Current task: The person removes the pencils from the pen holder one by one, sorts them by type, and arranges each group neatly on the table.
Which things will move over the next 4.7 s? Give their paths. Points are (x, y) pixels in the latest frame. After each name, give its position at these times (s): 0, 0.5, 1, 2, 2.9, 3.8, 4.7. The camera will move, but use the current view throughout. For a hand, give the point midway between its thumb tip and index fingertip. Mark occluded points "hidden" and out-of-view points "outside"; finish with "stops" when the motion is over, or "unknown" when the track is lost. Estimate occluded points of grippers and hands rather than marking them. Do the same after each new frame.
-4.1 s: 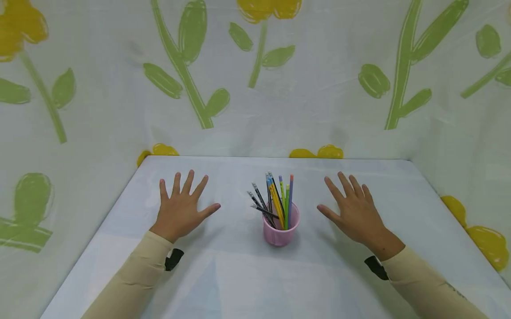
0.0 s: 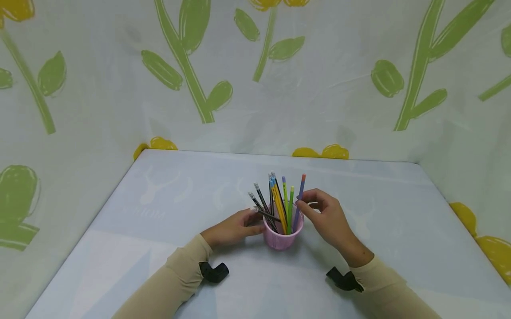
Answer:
purple pencil with orange eraser: (299, 204) (305, 199) (321, 192) (321, 194) (321, 215) (319, 221) (325, 231)
right hand: (295, 202) (300, 198) (320, 185) (319, 186) (318, 209) (315, 214) (304, 200)

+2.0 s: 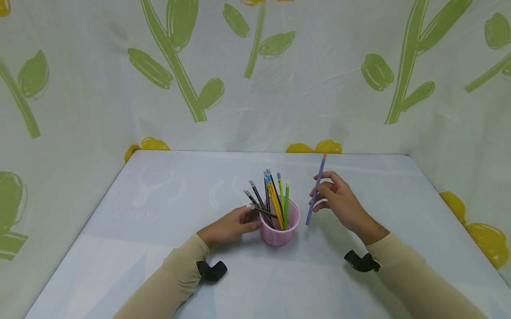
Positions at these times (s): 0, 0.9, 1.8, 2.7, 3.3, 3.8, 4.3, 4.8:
purple pencil with orange eraser: (316, 190) (318, 211) (315, 217) (322, 228) stops
right hand: (314, 182) (313, 205) (311, 210) (300, 196) (290, 188) (287, 189) (284, 193) (286, 193)

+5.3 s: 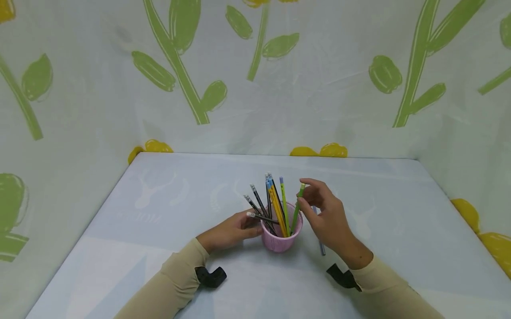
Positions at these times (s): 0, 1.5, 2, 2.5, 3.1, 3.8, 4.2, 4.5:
green pencil with yellow eraser: (297, 209) (321, 202) (321, 209) (322, 216) (323, 218) stops
right hand: (298, 192) (322, 174) (318, 187) (318, 195) (317, 200) (314, 205) (311, 204) (309, 198)

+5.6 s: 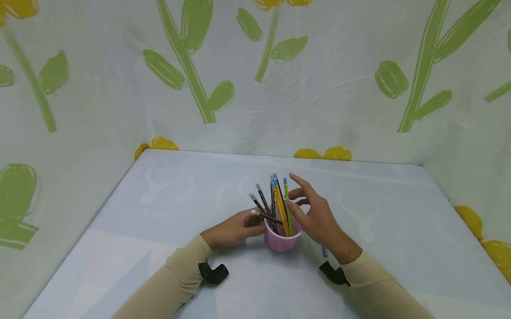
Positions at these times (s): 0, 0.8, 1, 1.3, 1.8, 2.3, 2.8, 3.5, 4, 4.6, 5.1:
lime pencil with purple eraser: (288, 206) (290, 206) (292, 207) (292, 207) (293, 207) (298, 205) (332, 196) (342, 190) (334, 196) (331, 209) (336, 216)
right hand: (287, 190) (286, 192) (287, 193) (288, 192) (288, 192) (298, 187) (344, 178) (353, 170) (336, 172) (329, 179) (329, 186)

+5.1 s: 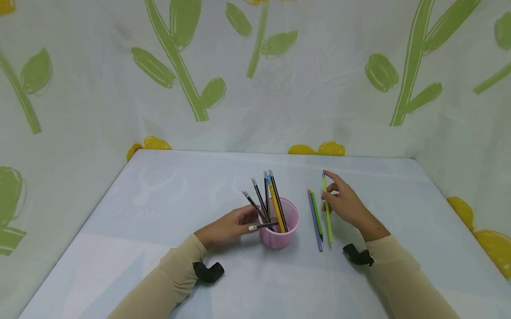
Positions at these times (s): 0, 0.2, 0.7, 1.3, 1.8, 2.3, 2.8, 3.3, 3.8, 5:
lime pencil with purple eraser: (327, 210) (327, 210) (326, 214) (323, 219) (324, 220) (323, 220) stops
right hand: (323, 181) (322, 182) (318, 190) (315, 199) (315, 200) (315, 202) (314, 202) (311, 194) (286, 190) (274, 193)

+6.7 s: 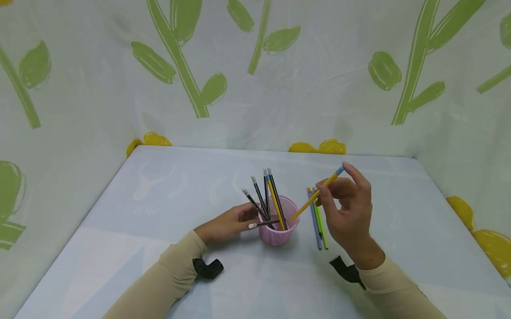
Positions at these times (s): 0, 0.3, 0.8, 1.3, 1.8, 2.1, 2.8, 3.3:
yellow pencil with blue eraser: (317, 194) (330, 187) (330, 185) (328, 193) (326, 203) (327, 209) (325, 217) (326, 217)
right hand: (331, 177) (346, 167) (338, 159) (331, 164) (325, 177) (324, 184) (318, 194) (317, 198)

